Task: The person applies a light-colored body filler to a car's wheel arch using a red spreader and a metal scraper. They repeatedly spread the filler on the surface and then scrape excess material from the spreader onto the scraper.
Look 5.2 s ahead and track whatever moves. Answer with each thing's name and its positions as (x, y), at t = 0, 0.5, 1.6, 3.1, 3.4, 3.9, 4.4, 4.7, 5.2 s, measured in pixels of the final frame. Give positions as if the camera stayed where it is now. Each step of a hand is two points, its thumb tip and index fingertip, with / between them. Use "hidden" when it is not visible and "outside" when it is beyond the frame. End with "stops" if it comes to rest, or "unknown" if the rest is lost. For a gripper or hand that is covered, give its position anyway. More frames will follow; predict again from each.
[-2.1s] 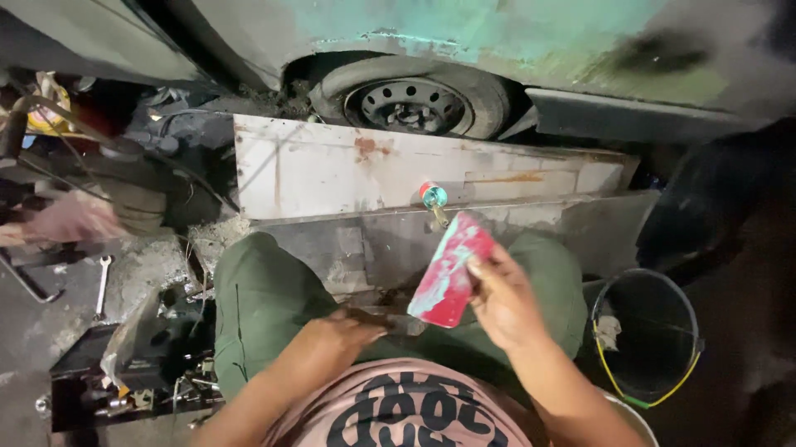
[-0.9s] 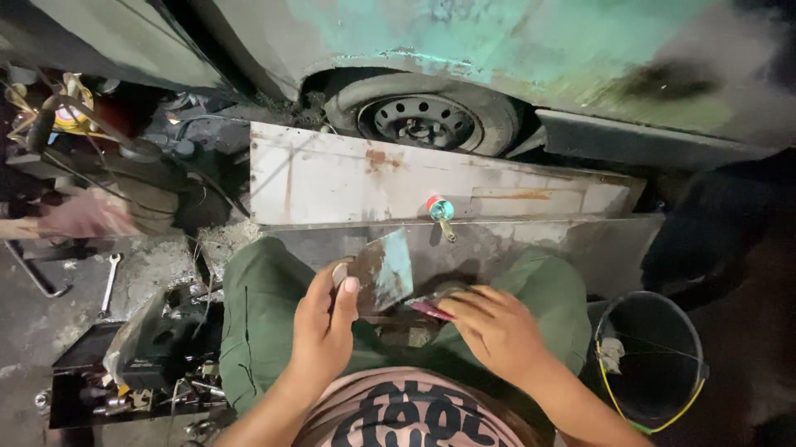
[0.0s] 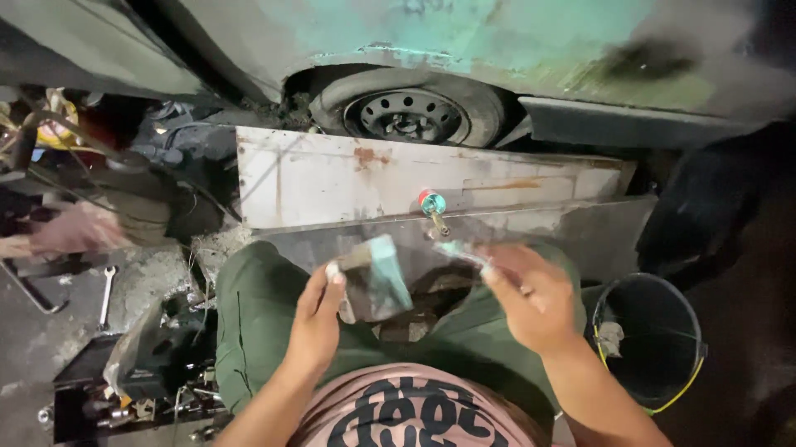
red plastic spreader: (470, 258) (448, 291) (438, 283) (457, 293) (471, 284) (433, 280) (445, 270) (473, 251) (455, 203)
metal scraper: (372, 279) (394, 294) (398, 269) (397, 303) (366, 269) (414, 274) (404, 275) (375, 263) (356, 222)
left hand: (337, 277)/(350, 269) (359, 290)/(374, 277) (372, 297)/(383, 273) (360, 288)/(378, 273) (315, 284)/(321, 257) (394, 307)/(408, 282) (383, 307)/(407, 285) (352, 279)/(352, 252) (331, 231)/(330, 221)
right hand: (490, 271)/(483, 253) (462, 309)/(443, 301) (465, 275)/(460, 259) (469, 324)/(443, 316) (489, 304)/(479, 288) (454, 268)/(450, 254) (463, 261)/(459, 250) (501, 244)/(499, 230) (472, 207)/(479, 248)

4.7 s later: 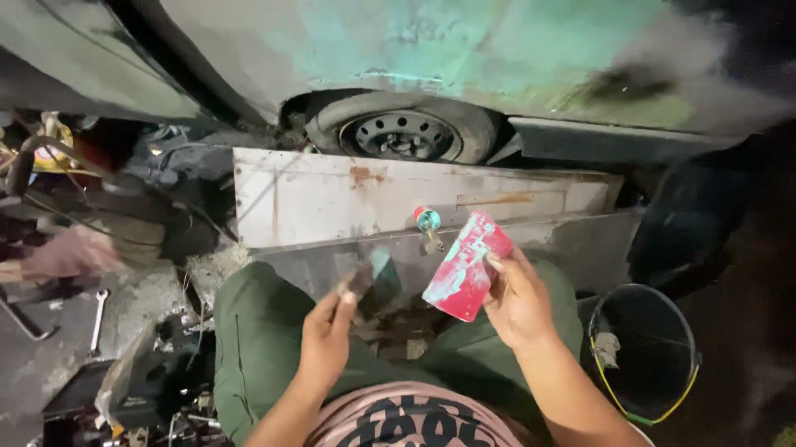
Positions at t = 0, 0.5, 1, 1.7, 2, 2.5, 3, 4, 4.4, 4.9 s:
red plastic spreader: (468, 268) (449, 221) (375, 118) outside outside (513, 151) (513, 186) (456, 216) (363, 113) (352, 7)
metal scraper: (372, 282) (353, 242) (332, 217) (332, 220) (285, 114) (326, 28) (343, 134) outside (285, 206) (318, 225)
left hand: (350, 299)/(349, 272) (328, 252)/(326, 241) (313, 226)/(304, 230) (317, 223)/(333, 230) (287, 141)/(270, 100) (332, 51)/(346, 17) (342, 146)/(349, 148) outside (278, 219)/(283, 219) (308, 229)/(311, 249)
right hand: (495, 260)/(492, 247) (466, 225)/(474, 265) (391, 118)/(386, 122) outside outside (516, 157)/(531, 142) (522, 191)/(532, 195) (461, 213)/(458, 204) (369, 110)/(373, 116) outside/(376, 6)

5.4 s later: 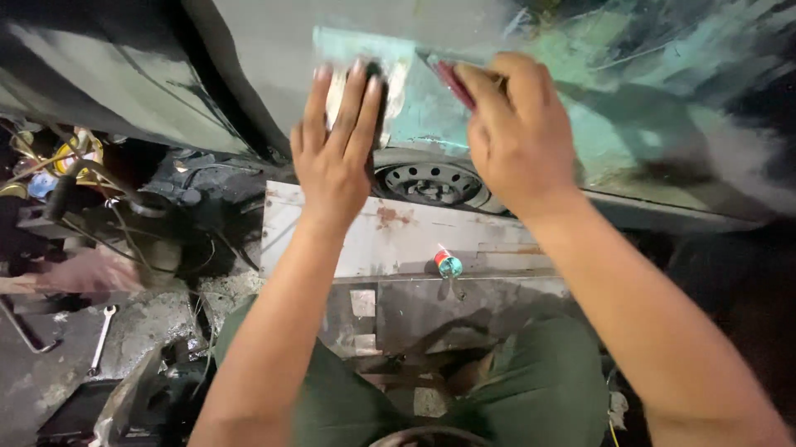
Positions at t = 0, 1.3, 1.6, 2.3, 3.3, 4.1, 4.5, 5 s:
red plastic spreader: (455, 81) (414, 178) (400, 124) hidden (426, 178) (438, 90) (610, 8) (475, 126)
metal scraper: (362, 84) (372, 194) (376, 156) (338, 17) (388, 155) (404, 123) outside (394, 105)
left hand: (334, 124)/(375, 81) (357, 193)/(363, 199) (376, 136)/(372, 148) (335, 23)/(336, 29) (389, 191)/(399, 160) (386, 101)/(394, 119) (357, 25)/outside (390, 126)/(411, 104)
right hand: (484, 102)/(467, 66) (429, 172)/(431, 174) (422, 118)/(414, 129) unknown

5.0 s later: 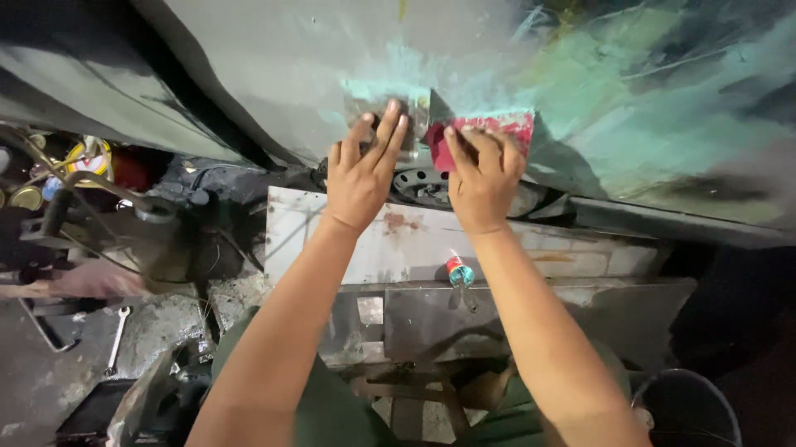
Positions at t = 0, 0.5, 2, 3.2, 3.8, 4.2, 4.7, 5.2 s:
red plastic spreader: (481, 139) (435, 206) (504, 120) (436, 155) (649, 25) (483, 125) (458, 178) (440, 204)
metal scraper: (387, 118) (382, 180) (390, 79) (392, 170) outside (383, 79) (396, 155) (386, 201)
left hand: (383, 143)/(405, 117) (381, 203)/(390, 177) (374, 118)/(410, 82) (385, 168)/(396, 166) (293, 20)/(288, 89) (380, 117)/(414, 86) (392, 178)/(418, 157) (384, 202)/(379, 201)
right hand: (462, 150)/(445, 131) (440, 212)/(438, 200) (495, 125)/(476, 99) (460, 158)/(463, 155) (650, 13)/outside (505, 141)/(483, 121) (450, 180)/(440, 166) (446, 195)/(459, 193)

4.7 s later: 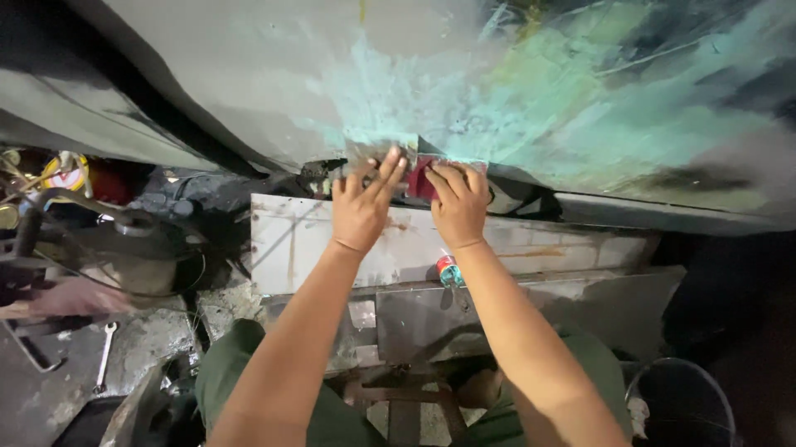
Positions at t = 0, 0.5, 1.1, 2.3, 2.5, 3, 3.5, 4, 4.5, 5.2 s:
red plastic spreader: (445, 179) (429, 205) (499, 77) outside (501, 419) (494, 405) (480, 405) (471, 400) (526, 398) (518, 446)
metal scraper: (381, 159) (374, 204) (349, 68) (405, 417) (415, 421) (437, 446) outside (438, 441) (409, 407) (387, 440)
left hand: (378, 182)/(403, 159) (372, 205)/(368, 204) (324, 82)/(328, 80) (379, 431)/(389, 408) (378, 441)/(395, 415) outside/(421, 425) outside/(436, 445) outside (381, 422)/(388, 426) outside/(362, 443)
right hand: (437, 181)/(427, 167) (435, 195)/(448, 193) (513, 83)/(528, 87) outside (516, 438)/(509, 425) (525, 418)/(525, 401) (505, 412)/(501, 378) (493, 407)/(491, 371) (548, 419)/(549, 398) outside

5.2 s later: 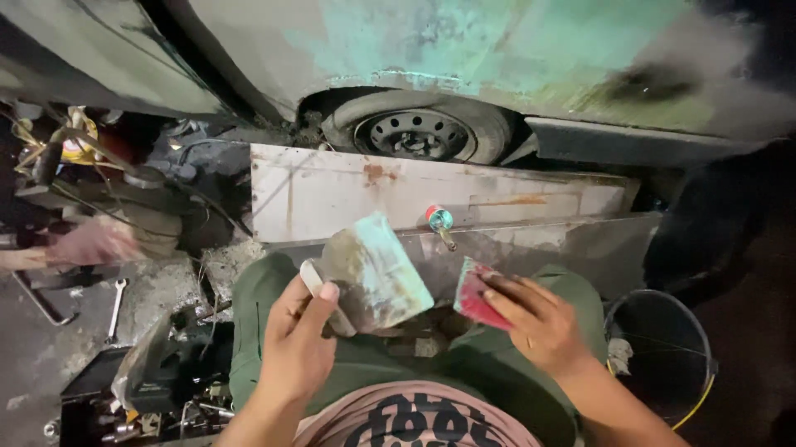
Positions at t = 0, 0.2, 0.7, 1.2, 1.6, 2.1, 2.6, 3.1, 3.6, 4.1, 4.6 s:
red plastic spreader: (485, 296) (492, 286) (455, 285) (448, 283) (451, 278) (452, 267) (454, 283) (498, 285) (466, 283) (468, 284) (495, 271)
metal scraper: (369, 276) (388, 272) (414, 288) (413, 294) (418, 287) (396, 293) (403, 299) (384, 284) (433, 291) (418, 289) (398, 309)
left hand: (332, 289)/(349, 281) (355, 294)/(357, 317) (400, 322)/(410, 292) (403, 319)/(411, 289) (397, 327)/(411, 293) (380, 320)/(402, 296) (379, 302)/(395, 292) (354, 307)/(372, 300) (403, 331)/(431, 297) (395, 322)/(426, 297) (375, 310)/(367, 332)
right hand: (498, 308)/(488, 297) (511, 298)/(514, 299) (476, 288)/(473, 268) (466, 287)/(463, 267) (470, 277)/(466, 262) (468, 269)/(466, 251) (466, 301)/(455, 287) (506, 304)/(502, 287) (484, 284)/(477, 269) (483, 290)/(476, 276) (516, 279)/(512, 266)

